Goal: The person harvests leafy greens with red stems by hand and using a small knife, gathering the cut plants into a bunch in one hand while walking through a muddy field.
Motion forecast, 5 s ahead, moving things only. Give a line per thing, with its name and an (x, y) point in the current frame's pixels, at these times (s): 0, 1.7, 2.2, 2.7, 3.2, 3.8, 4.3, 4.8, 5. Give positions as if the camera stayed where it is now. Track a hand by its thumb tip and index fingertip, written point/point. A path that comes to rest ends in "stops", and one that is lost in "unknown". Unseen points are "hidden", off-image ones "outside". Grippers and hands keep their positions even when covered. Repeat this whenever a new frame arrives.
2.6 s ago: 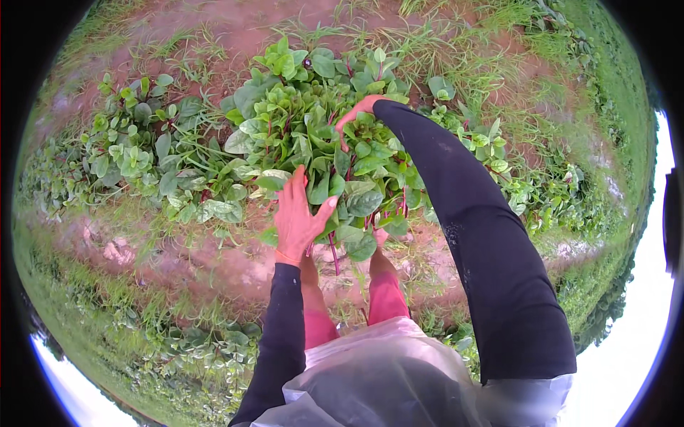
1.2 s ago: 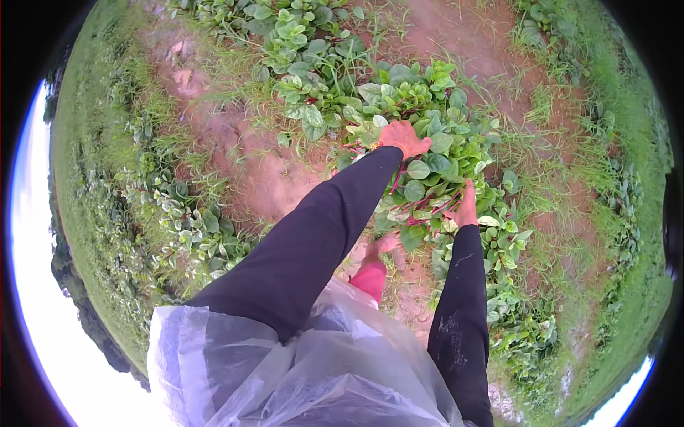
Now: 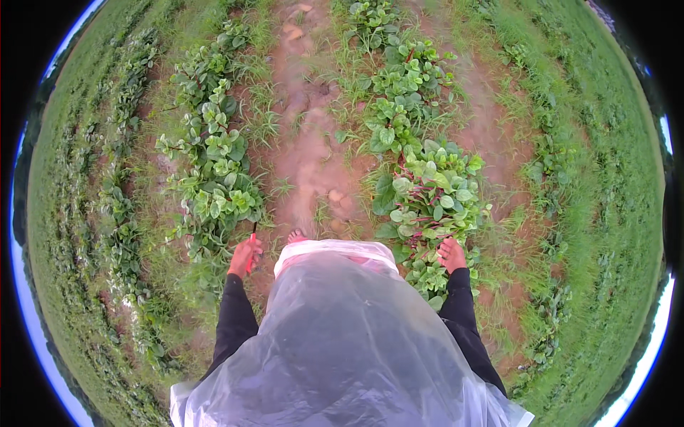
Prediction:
small red-handled knife: (252, 243) (232, 268) (232, 248) (264, 221) (250, 251) (213, 189) (238, 194) (234, 180) (235, 185)
small bunch of red-stemmed greens: hidden hidden hidden hidden hidden (257, 200) (257, 200) (265, 199) (286, 181)
left hand: (253, 242)/(258, 242) (230, 259)/(234, 267) (244, 243)/(244, 252) (272, 214)/(279, 224) (252, 255)/(258, 260) (212, 187)/(221, 186) (237, 194)/(238, 195) (234, 181)/(235, 184) (235, 188)/(236, 189)
right hand: (451, 240)/(445, 240) (396, 107)/(399, 112) (415, 90)/(424, 88) (409, 122)/(416, 128) (367, 120)/(371, 122) (257, 173)/(265, 180) (243, 187)/(247, 194) (240, 183)/(245, 192) (252, 183)/(257, 185)

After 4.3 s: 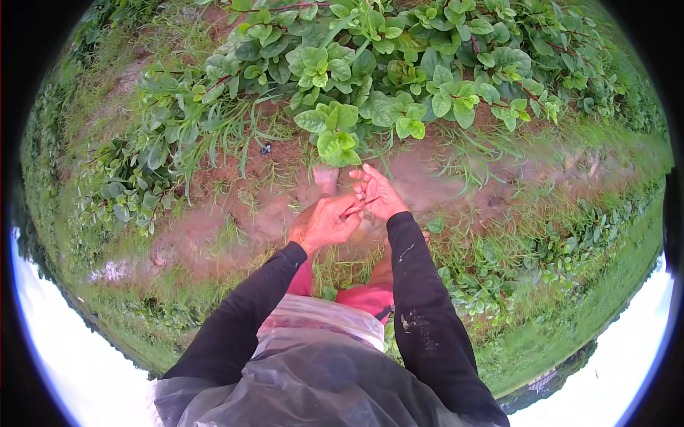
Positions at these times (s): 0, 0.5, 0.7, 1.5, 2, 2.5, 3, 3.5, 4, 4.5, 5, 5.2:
small red-handled knife: (354, 209) (382, 186) (372, 177) (415, 158) (436, 149) (420, 136) (435, 125) (448, 116) (459, 107) (509, 96) (499, 165) (481, 118)
small bunch of red-stemmed greens: (338, 146) (349, 162) (380, 201) (388, 206) (448, 193) (416, 184) (420, 195) (429, 161) (427, 165) (443, 184) (472, 171) (477, 179)
left hand: (354, 209)/(351, 203) (379, 191)/(374, 183) (365, 185)/(364, 176) (330, 138)/(324, 137) (437, 156)/(430, 157) (422, 141)/(420, 139) (443, 83)/(429, 85) (449, 148)/(448, 141) (450, 106)/(446, 101) (521, 106)/(512, 102) (503, 169)/(496, 165) (480, 122)/(475, 119)
right hand: (368, 167)/(354, 175) (374, 152)/(358, 166) (375, 173)/(372, 185) (395, 187)/(393, 199) (442, 174)/(439, 180) (423, 161)/(415, 166) (437, 179)/(431, 189) (448, 137)/(435, 137) (449, 137)/(440, 141) (475, 159)/(464, 163) (487, 149)/(477, 152) (493, 154)/(488, 161)

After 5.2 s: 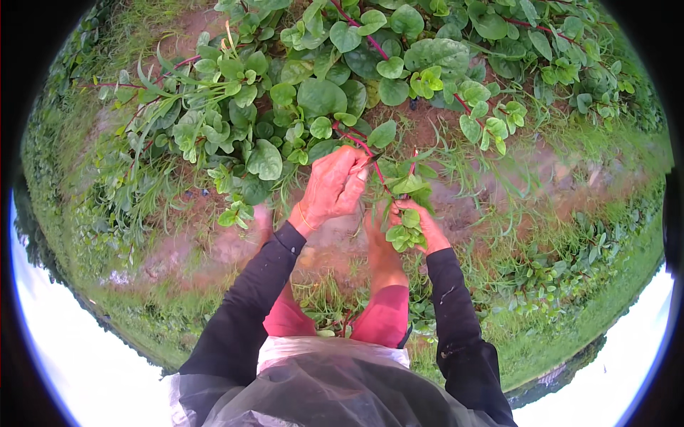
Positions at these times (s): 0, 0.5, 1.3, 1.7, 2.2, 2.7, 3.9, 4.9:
small red-handled knife: (362, 163) (313, 26) (316, 39) (343, 175) (314, 196) (379, 65) (349, 197) (327, 72)
small bunch of red-stemmed greens: (408, 213) (385, 230) (354, 178) (344, 183) (341, 189) (373, 202) (338, 165) (368, 171)
left hand: (358, 172)/(354, 165) (319, 33)/(314, 29) (294, 55)/(286, 42) (345, 180)/(333, 172) (322, 198)/(312, 198) (384, 87)/(378, 84) (343, 207)/(335, 174) (317, 72)/(310, 72)
right hand: (398, 200)/(393, 209) (387, 215)/(383, 225) (346, 171)/(340, 174) (344, 177)/(331, 168) (330, 189)/(314, 178) (373, 198)/(362, 204) (351, 156)/(319, 152) (365, 166)/(353, 161)

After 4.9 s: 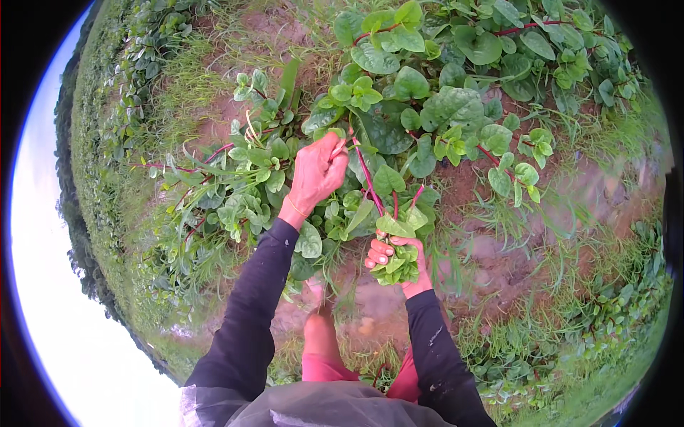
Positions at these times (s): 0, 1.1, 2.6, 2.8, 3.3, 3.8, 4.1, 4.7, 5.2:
small red-handled knife: (342, 146) (316, 121) (316, 109) (356, 57) (569, 16) (446, 113) (449, 113) (482, 83) (464, 43)
small bunch of red-stemmed greens: (395, 243) (413, 242) (382, 240) (397, 247) (426, 243) (430, 172) (450, 130) (447, 132) (441, 158)
left hand: (332, 149)/(326, 149) (324, 117)/(316, 126) (329, 112)/(314, 111) (366, 59)/(351, 65) (572, 29)/(555, 11) (442, 113)/(436, 107) (434, 116)/(434, 106) (488, 90)/(475, 83) (467, 45)/(452, 46)
right hand: (391, 239)/(379, 235) (413, 244)/(403, 242) (392, 233)/(381, 239) (396, 246)/(377, 245) (424, 242)/(407, 243) (455, 158)/(445, 143) (467, 110)/(458, 103) (464, 113)/(453, 108) (454, 139)/(439, 137)

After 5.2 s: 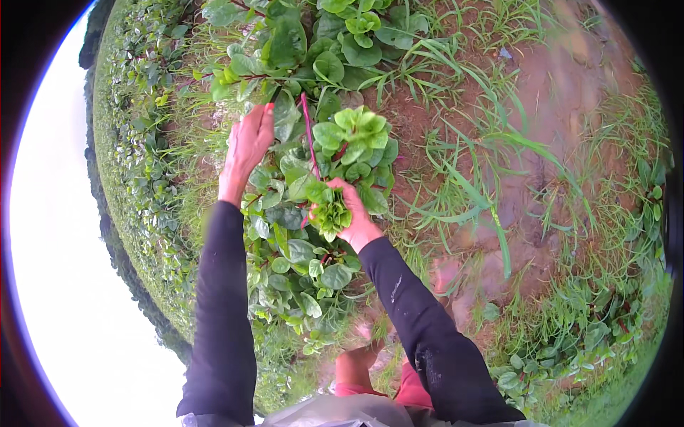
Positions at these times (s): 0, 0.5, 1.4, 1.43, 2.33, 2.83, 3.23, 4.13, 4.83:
small red-handled knife: (267, 110) (306, 110) (296, 212) (298, 214) (317, 268) (339, 214) (311, 189) (382, 181) (343, 246)
small bunch of red-stemmed greens: (329, 209) (304, 336) (309, 321) (309, 321) (355, 266) (371, 263) (381, 259) (388, 256) (368, 248)
left hand: (265, 113)/(266, 119) (325, 88)/(337, 99) (304, 224)/(290, 224) (304, 224)/(291, 225) (319, 270)/(316, 273) (340, 220)/(339, 215) (313, 192)/(315, 191) (394, 190)/(380, 190) (352, 252)/(346, 240)
right hand: (327, 186)/(318, 193) (294, 326)/(289, 331) (306, 315)/(302, 321) (307, 315)/(302, 320) (369, 247)/(349, 249) (380, 244)/(362, 246) (394, 242)/(376, 242) (403, 240)/(380, 239) (374, 228)/(357, 230)

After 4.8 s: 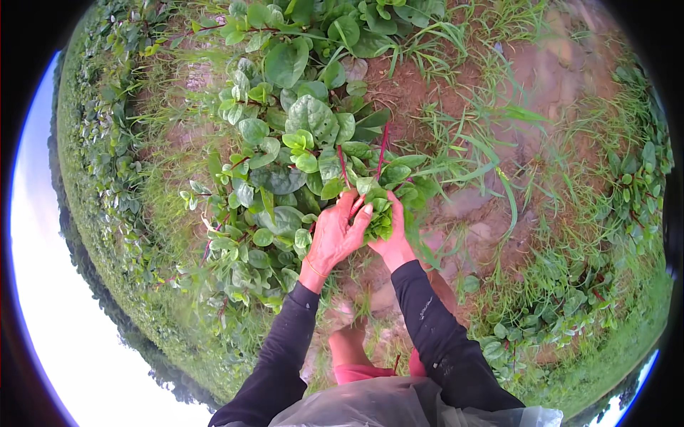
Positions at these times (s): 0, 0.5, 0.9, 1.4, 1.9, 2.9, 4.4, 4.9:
small red-handled knife: (357, 204) (355, 176) (354, 157) (327, 295) (292, 359) (250, 322) (294, 344) (312, 403)
small bunch of red-stemmed greens: (381, 207) (404, 191) (414, 189) (369, 232) (366, 281) (260, 313) (334, 317) (257, 346)
left hand: (369, 209)/(358, 198) (339, 143)/(338, 150) (355, 153)/(365, 169) (323, 298)/(341, 300) (294, 361)/(301, 363) (251, 323)/(253, 320) (295, 348)/(299, 345) (311, 403)/(318, 404)
right hand: (385, 188)/(367, 190) (421, 172)/(396, 173) (433, 175)/(405, 172) (377, 221)/(361, 222) (363, 277)/(351, 276) (252, 305)/(253, 308) (330, 318)/(336, 313) (240, 337)/(252, 345)

